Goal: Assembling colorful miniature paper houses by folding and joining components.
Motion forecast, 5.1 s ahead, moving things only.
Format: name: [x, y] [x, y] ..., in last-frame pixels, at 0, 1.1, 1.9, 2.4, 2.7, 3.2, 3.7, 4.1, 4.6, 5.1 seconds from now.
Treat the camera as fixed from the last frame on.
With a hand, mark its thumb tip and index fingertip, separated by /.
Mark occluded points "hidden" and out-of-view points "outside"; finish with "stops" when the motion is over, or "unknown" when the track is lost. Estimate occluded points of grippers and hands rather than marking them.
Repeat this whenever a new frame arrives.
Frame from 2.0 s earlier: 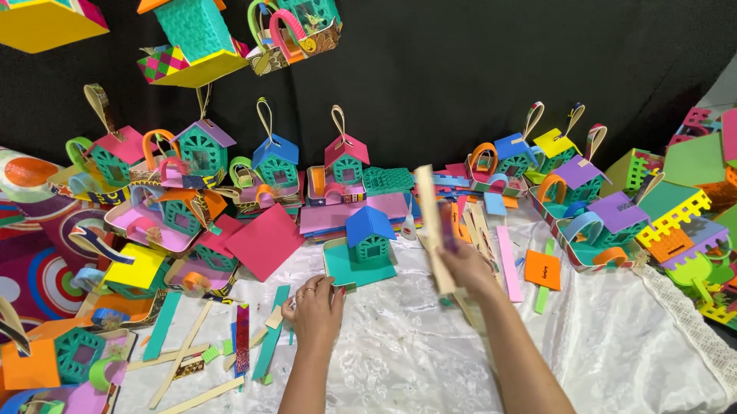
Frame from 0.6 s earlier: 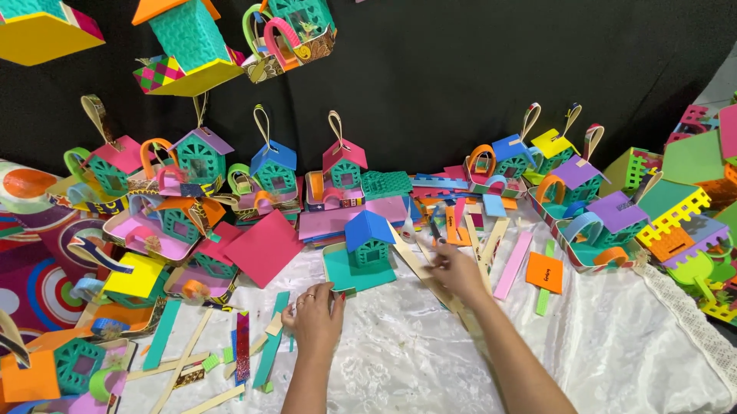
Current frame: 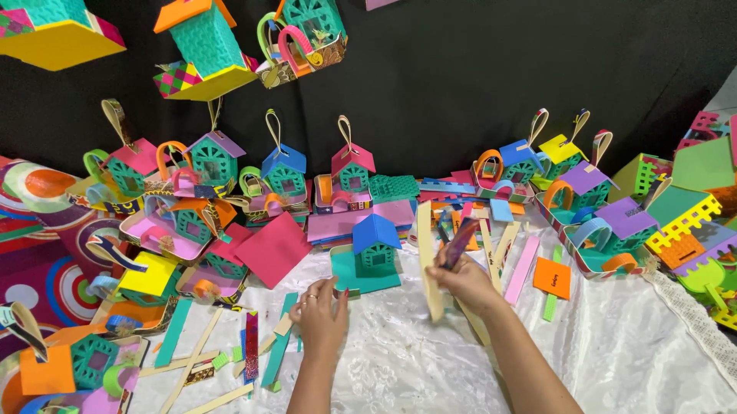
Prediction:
long cream cardboard strip: [430, 260] [338, 282] [332, 285] [334, 294] [336, 296] [339, 298] [344, 297] [346, 294] [337, 289] [339, 285]
short cream strip with black lettering: [458, 244] [387, 275] [384, 272] [389, 270] [391, 269] [397, 269] [397, 271] [402, 270] [407, 299] [407, 299]
left hand: [343, 293]/[339, 281] [340, 283]/[347, 288] [345, 289]/[333, 270] [354, 297]/[347, 280] [345, 290]/[348, 281] [351, 295]/[353, 284] [351, 297]/[350, 279] [352, 295]/[341, 277] [334, 288]/[338, 278] [335, 289]/[334, 278]
right hand: [428, 271]/[439, 269] [404, 276]/[405, 279] [408, 278]/[407, 263] [411, 275]/[410, 263] [412, 275]/[412, 261] [417, 272]/[414, 263] [419, 271]/[416, 262] [421, 270]/[418, 258] [455, 266]/[470, 265] [454, 262]/[456, 268]

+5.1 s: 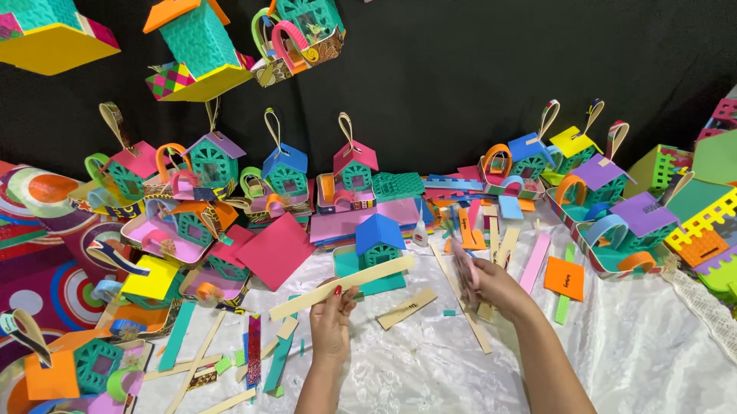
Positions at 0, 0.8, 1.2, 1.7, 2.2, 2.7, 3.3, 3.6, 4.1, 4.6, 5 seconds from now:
pink scissors: [464, 267] [417, 295] [392, 307] [389, 311] [387, 310] [386, 312] [431, 278] [471, 260] [493, 260] [499, 264] [499, 264]
long cream cardboard strip: [341, 286] [331, 274] [324, 272] [347, 268] [354, 270] [355, 271] [267, 297] [247, 347] [257, 340] stops
cream strip with blue and red patterned back: hidden hidden hidden hidden hidden hidden [340, 258] [340, 258] [339, 257] [328, 256] [325, 256]
small white glue bottle: [420, 233] [420, 233] [420, 233] [420, 233] [420, 233] [420, 233] [420, 233] [420, 233] [420, 233] [406, 249] [424, 239]
left hand: [337, 290]/[336, 279] [327, 285]/[318, 280] [327, 281]/[322, 278] [343, 280]/[337, 277] [349, 282]/[341, 279] [353, 282]/[344, 277] [302, 286]/[292, 287] [260, 306]/[283, 304] [351, 291]/[350, 280] [331, 290]/[333, 280] [324, 288]/[329, 280]
right hand: [459, 262]/[462, 267] [407, 314]/[400, 275] [394, 337]/[384, 296] [394, 337]/[381, 307] [394, 335]/[380, 300] [391, 335]/[383, 302] [426, 278]/[431, 257] [475, 267]/[484, 259] [496, 279]/[509, 269] [413, 268]/[401, 255] [433, 249]/[425, 241]

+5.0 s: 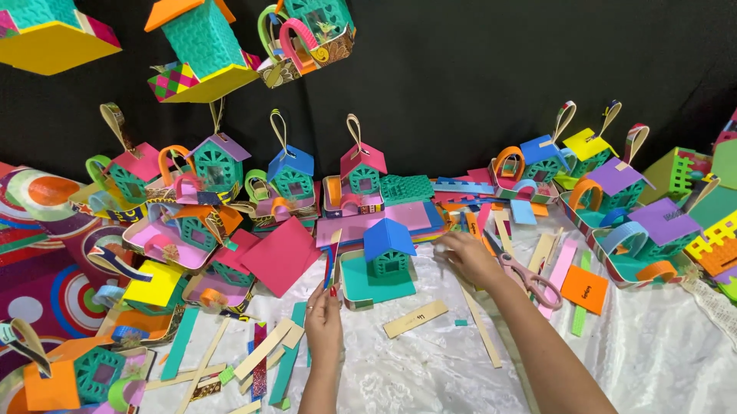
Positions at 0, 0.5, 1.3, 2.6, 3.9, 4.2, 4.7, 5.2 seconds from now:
teal house with blue roof on a teal base: [383, 263] [383, 263] [383, 263] [383, 263] [382, 287] [376, 293] [383, 296] [381, 295]
short cream strip with black lettering: [415, 319] [415, 319] [473, 259] [489, 255] stops
cream strip with blue and red patterned back: [332, 261] [334, 260] [335, 265] [419, 311] [439, 282] [438, 279] [416, 310] [412, 310]
small white glue bottle: [439, 250] [429, 238] stops
left hand: [331, 295]/[336, 286] [332, 294]/[338, 284] [352, 297]/[349, 282] [383, 329]/[390, 327] [335, 308]/[328, 288] [323, 303]/[323, 288] [341, 304]/[340, 289] [387, 339]/[355, 283]
right hand: [443, 255]/[434, 246] [426, 242]/[433, 223] [484, 245]/[489, 245] [441, 283]/[429, 272] [441, 278]/[434, 268] [438, 273]/[440, 255] [425, 291]/[419, 287] [430, 288]/[410, 280]

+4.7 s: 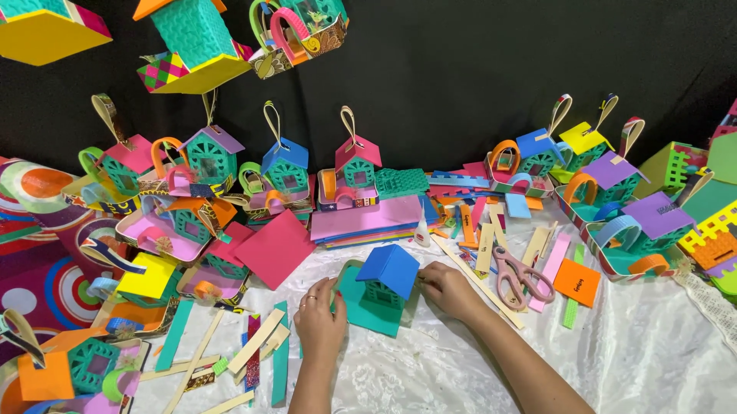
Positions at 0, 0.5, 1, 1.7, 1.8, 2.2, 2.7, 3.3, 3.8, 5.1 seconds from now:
teal house with blue roof on a teal base: [379, 289] [377, 288] [379, 282] [375, 269] [375, 271] [372, 265] stops
cream strip with blue and red patterned back: [411, 302] [407, 303] [410, 295] [411, 280] [416, 282] [412, 278] [406, 282] [411, 295] [408, 305] [392, 295]
left hand: [337, 297]/[336, 281] [382, 331]/[351, 276] [381, 321]/[354, 280] [375, 305]/[338, 282] [373, 308]/[336, 281] [366, 307]/[338, 286] [369, 306]/[349, 291] [358, 312]/[353, 298] [361, 308]/[354, 306] [360, 309]/[357, 304]
right hand: [420, 284]/[414, 280] [425, 281]/[406, 273] [408, 305]/[403, 260] [415, 296]/[404, 270] [421, 290]/[412, 269] [416, 306]/[414, 270] [407, 305]/[398, 283] [420, 295]/[402, 290] [415, 297]/[406, 299] [397, 298]/[404, 288]

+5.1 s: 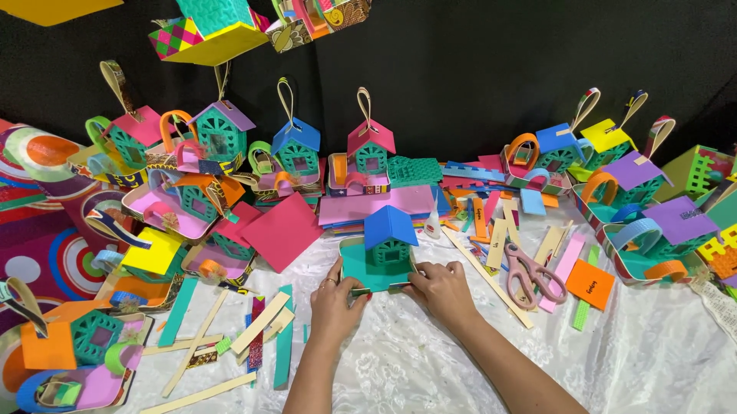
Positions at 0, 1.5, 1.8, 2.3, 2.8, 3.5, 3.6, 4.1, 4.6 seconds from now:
teal house with blue roof on a teal base: [382, 251] [342, 251] [342, 251] [342, 251] [351, 249] [364, 241] stops
cream strip with blue and red patterned back: [398, 285] [389, 286] [401, 289] [333, 266] [315, 266] [365, 293] [363, 298] [366, 297] [373, 299]
small white glue bottle: [433, 224] [433, 224] [433, 224] [433, 224] [435, 223] [445, 240] [443, 241] [444, 248] [446, 251]
left hand: [365, 297]/[362, 293] [372, 289]/[372, 272] [372, 291]/[377, 277] [336, 279]/[335, 274] [316, 281]/[320, 276] [369, 285]/[368, 268] [364, 286]/[367, 270] [367, 289]/[366, 276] [372, 291]/[373, 280]
right hand: [403, 289]/[411, 279] [406, 287]/[397, 281] [399, 284]/[405, 280] [439, 246]/[440, 236] [428, 228]/[441, 219] [440, 249]/[440, 239] [440, 250]/[437, 236] [444, 250]/[438, 238] [445, 248]/[440, 229]

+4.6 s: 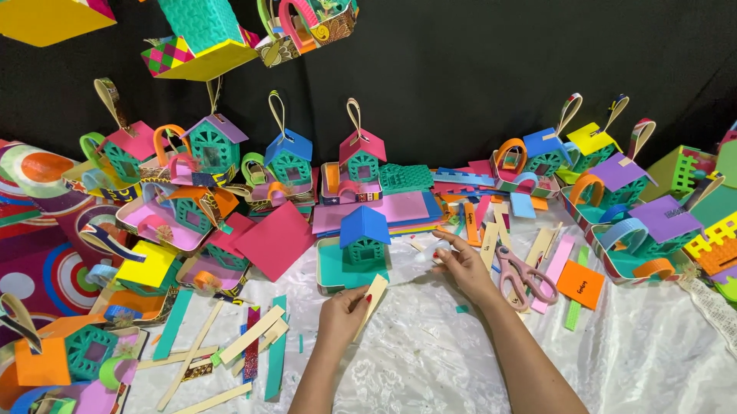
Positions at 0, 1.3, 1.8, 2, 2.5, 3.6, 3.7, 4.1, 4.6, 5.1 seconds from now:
right hand: [438, 252]/[433, 233] [433, 256]/[425, 238] stops

